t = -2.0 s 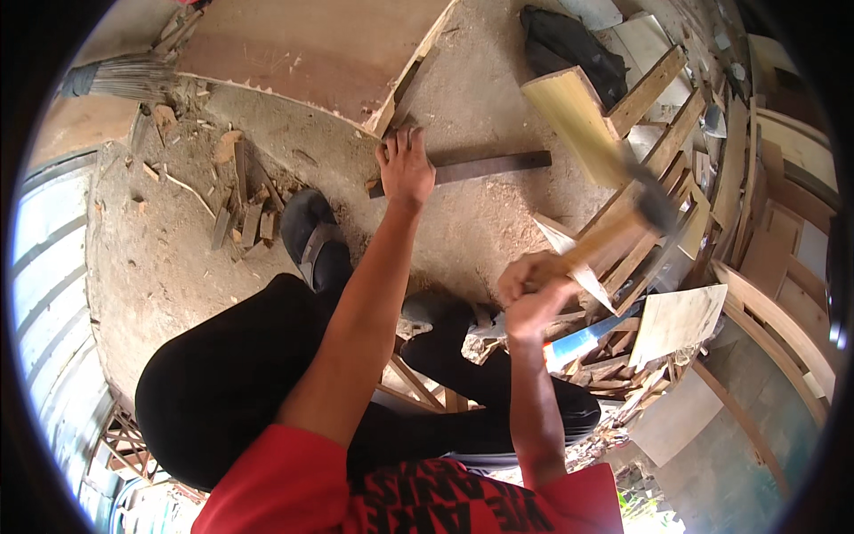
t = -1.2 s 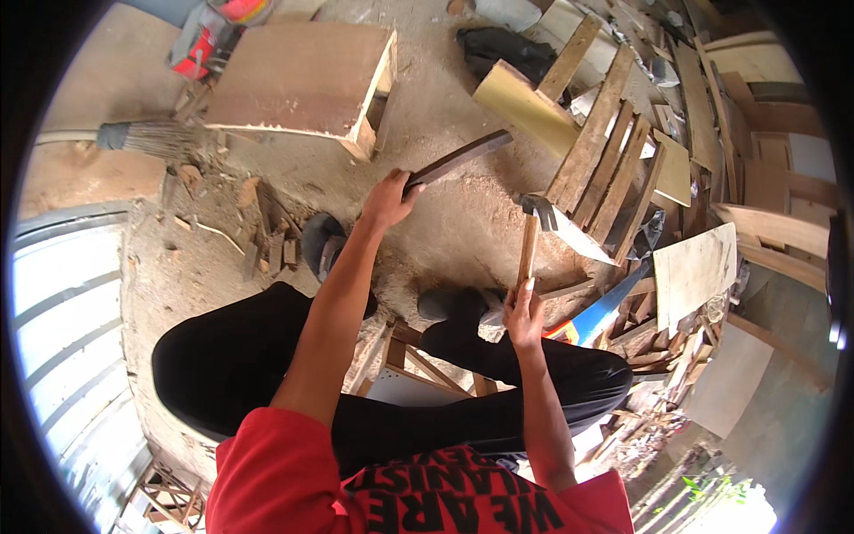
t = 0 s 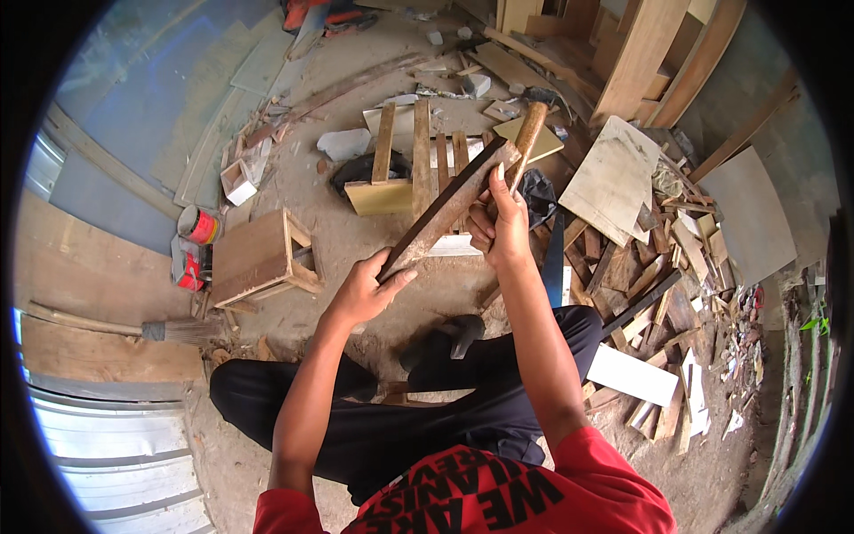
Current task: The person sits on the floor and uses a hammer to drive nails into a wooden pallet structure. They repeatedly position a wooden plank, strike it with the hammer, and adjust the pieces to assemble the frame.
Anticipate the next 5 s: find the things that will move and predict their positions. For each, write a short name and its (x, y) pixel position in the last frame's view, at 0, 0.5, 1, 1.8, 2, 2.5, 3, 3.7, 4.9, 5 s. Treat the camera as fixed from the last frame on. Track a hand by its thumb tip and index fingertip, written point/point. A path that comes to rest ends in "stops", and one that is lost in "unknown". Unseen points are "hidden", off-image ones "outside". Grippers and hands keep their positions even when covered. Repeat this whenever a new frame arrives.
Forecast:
dark brown wooden plank: (438, 219) (419, 263) (422, 258) (428, 261) (424, 264) (420, 257) (433, 261) (433, 260) (373, 279) (372, 278)
claw hammer with wooden handle: (519, 160) (506, 179) (501, 178) (498, 203) (502, 202) (513, 196) (545, 192) (550, 192) (455, 303) (442, 296)
left hand: (413, 274)/(407, 267) (408, 287)/(430, 284) (395, 271)/(417, 280) (420, 301)/(413, 259) (418, 298)/(405, 257) (402, 286)/(395, 253) (411, 292)/(400, 265) (412, 293)/(395, 265) (372, 285)/(365, 277) (367, 275)/(362, 271)
right hand: (503, 170)/(488, 197) (495, 167)/(488, 196) (488, 176)/(474, 194) (502, 188)/(473, 188) (509, 187)/(477, 189) (525, 190)/(492, 183) (557, 195)/(520, 186) (565, 197)/(524, 189) (453, 323)/(455, 341) (441, 315)/(442, 333)

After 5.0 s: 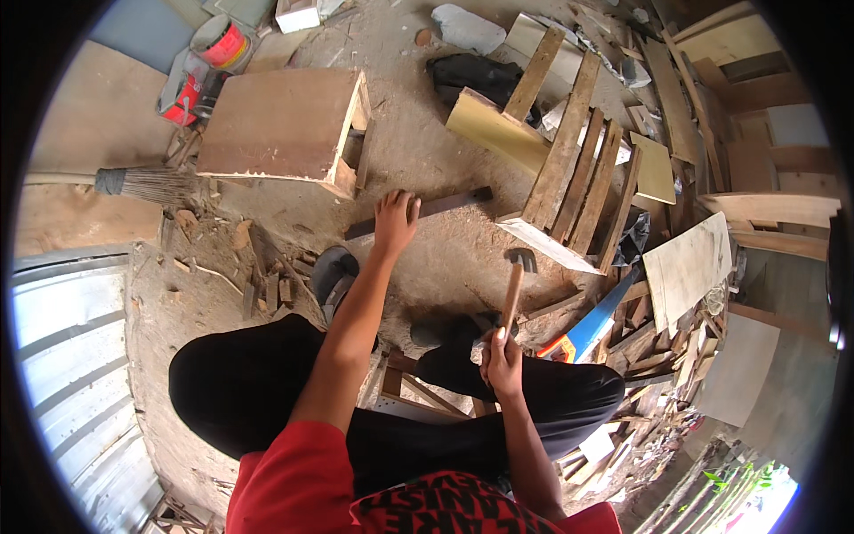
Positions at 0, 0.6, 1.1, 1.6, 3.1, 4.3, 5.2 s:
claw hammer with wooden handle: (510, 304) (481, 251) (474, 245) (492, 229) (422, 252) (404, 249) (401, 251)
left hand: (418, 204)/(412, 194) (412, 202)/(410, 178) (410, 200)/(410, 178) (409, 207)/(409, 183) (365, 219)/(363, 203) (369, 219)/(368, 203) (352, 214)/(331, 196)
right hand: (500, 329)/(486, 342) (474, 267)/(468, 278) (476, 261)/(473, 283) (493, 254)/(484, 279) (418, 272)/(425, 282) (413, 270)/(421, 283) (404, 271)/(411, 284)

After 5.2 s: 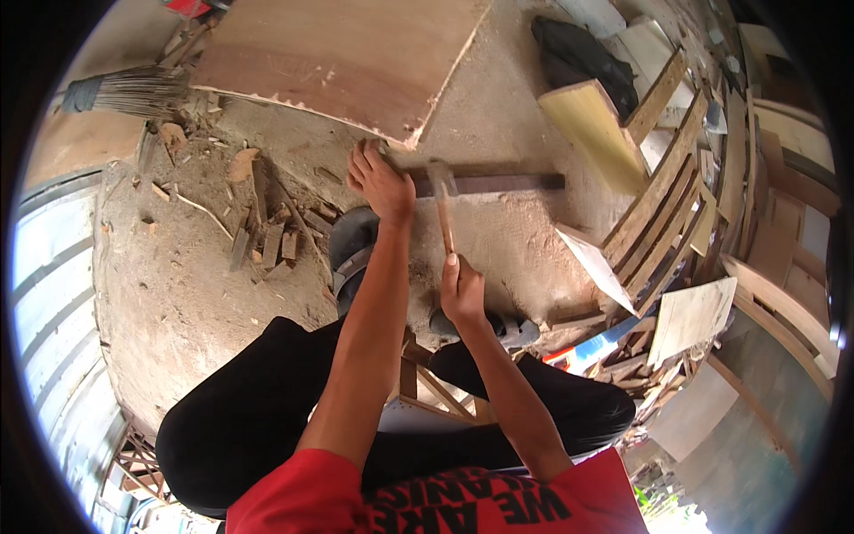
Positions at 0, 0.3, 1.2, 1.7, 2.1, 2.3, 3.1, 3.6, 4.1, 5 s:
dark brown wooden plank: (467, 184) (472, 182) (466, 181) (466, 172) (472, 174) (475, 171) (648, 342) (630, 425) (613, 430) (660, 443)
claw hammer with wooden handle: (447, 230) (461, 228) (544, 234) (543, 211) (539, 238) (553, 288) (660, 371) (665, 429) (658, 425) (660, 466)
left hand: (392, 165)/(373, 137) (392, 168)/(373, 140) (385, 158)/(372, 143) (381, 148)/(368, 145) (435, 192)/(418, 167) (424, 197)/(404, 184) (584, 378)/(570, 358) (598, 413)/(593, 403) (609, 438)/(595, 432) (615, 470)/(625, 446)
right hand: (448, 257)/(448, 269) (457, 259)/(455, 269) (532, 255)/(505, 271) (539, 234)/(520, 255) (537, 263)/(512, 282) (553, 316)/(532, 326) (652, 371)/(634, 358) (659, 427)/(644, 421) (649, 429)/(627, 424) (636, 471)/(632, 459)

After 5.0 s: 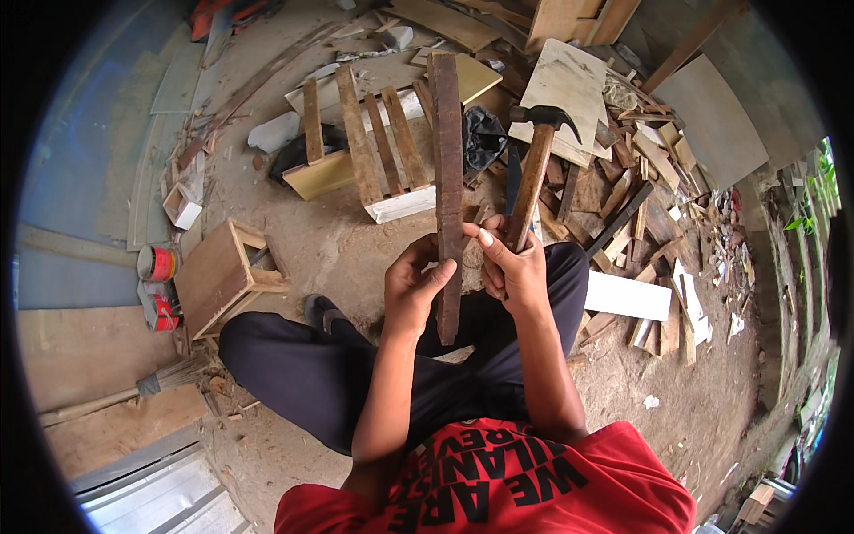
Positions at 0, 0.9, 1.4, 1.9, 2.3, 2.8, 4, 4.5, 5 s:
dark brown wooden plank: (448, 198) (480, 207) (473, 240) (470, 240) (458, 219) (460, 237) (473, 234) (387, 231) (333, 248)
claw hammer with wooden handle: (528, 190) (534, 190) (538, 169) (526, 149) (520, 143) (510, 167) (502, 155) (492, 200) (434, 243)
left hand: (454, 260)/(450, 239) (469, 272)/(445, 257) (470, 273)/(461, 248) (466, 263)/(468, 243) (463, 266)/(447, 230) (468, 271)/(453, 262) (468, 272)/(452, 249) (403, 253)/(384, 238) (362, 252)/(338, 243)
right hand: (486, 230)/(489, 231) (491, 231)/(493, 227) (504, 190)/(499, 192) (483, 188)/(490, 178) (484, 183)/(484, 181) (482, 178)/(471, 199) (523, 169)/(479, 192) (472, 211)/(467, 225) (428, 276)/(419, 279)

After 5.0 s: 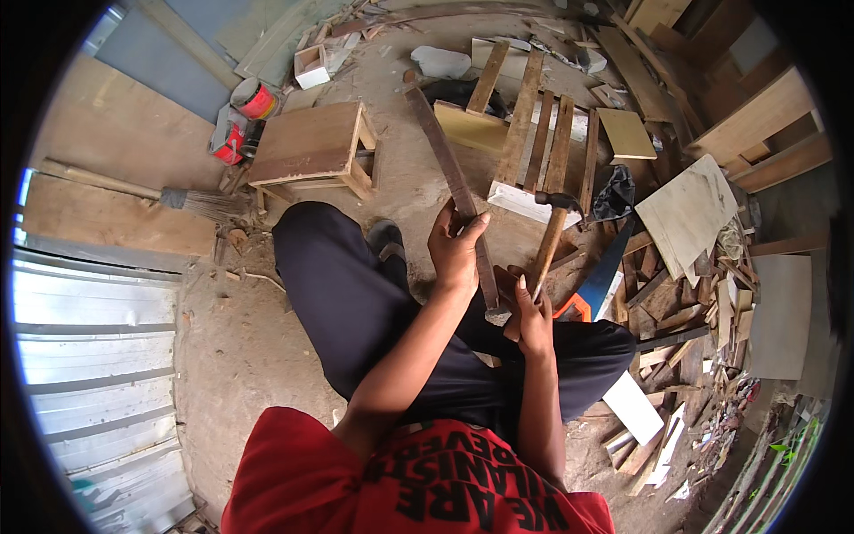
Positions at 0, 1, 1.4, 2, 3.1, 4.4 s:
dark brown wooden plank: (459, 195) (443, 237) (441, 228) (420, 216) (424, 218) (424, 229)
claw hammer with wooden handle: (544, 254) (558, 268) (552, 255) (508, 257) (490, 249) (470, 249)
left hand: (488, 218)/(467, 194) (339, 207)/(389, 189) (323, 204)/(377, 184) (357, 234)/(371, 215) (420, 222)/(413, 209) (424, 202)/(418, 189)
right hand: (522, 277)/(508, 273) (529, 305)/(524, 297) (526, 285)/(530, 272) (507, 286)/(512, 282) (483, 274)/(494, 283) (476, 262)/(474, 283)

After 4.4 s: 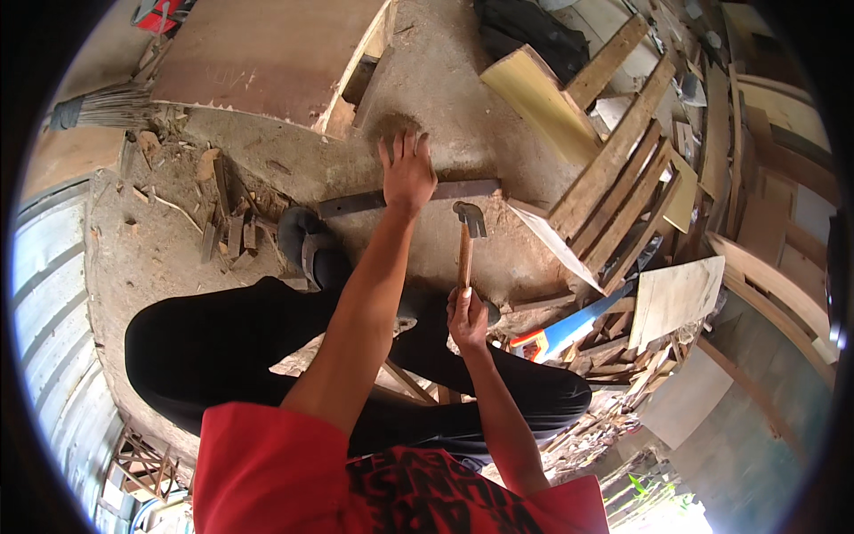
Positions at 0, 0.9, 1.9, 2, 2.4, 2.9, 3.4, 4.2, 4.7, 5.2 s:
dark brown wooden plank: (411, 195) (411, 191) (411, 198) (410, 197) (413, 193) (412, 191) (445, 142) (534, 303) (609, 298) (640, 328)
claw hammer with wooden handle: (464, 260) (494, 238) (478, 245) (485, 261) (456, 241) (457, 249) (491, 291) (517, 362) stops
left hand: (424, 156)/(423, 134) (420, 165)/(425, 137) (422, 170)/(419, 140) (422, 167)/(417, 138) (425, 169)/(423, 141) (389, 184)/(380, 164) (408, 181)/(395, 161) (494, 315)/(502, 264) (541, 345)/(551, 300) (607, 384)/(613, 339)
right hand: (467, 290)/(452, 301) (483, 269)/(457, 282) (457, 273)/(442, 287) (470, 278)/(449, 287) (451, 263)/(439, 279) (458, 271)/(449, 294) (493, 299)/(513, 294) (562, 341)/(606, 317) (673, 420)/(705, 403) (554, 389)/(553, 357)

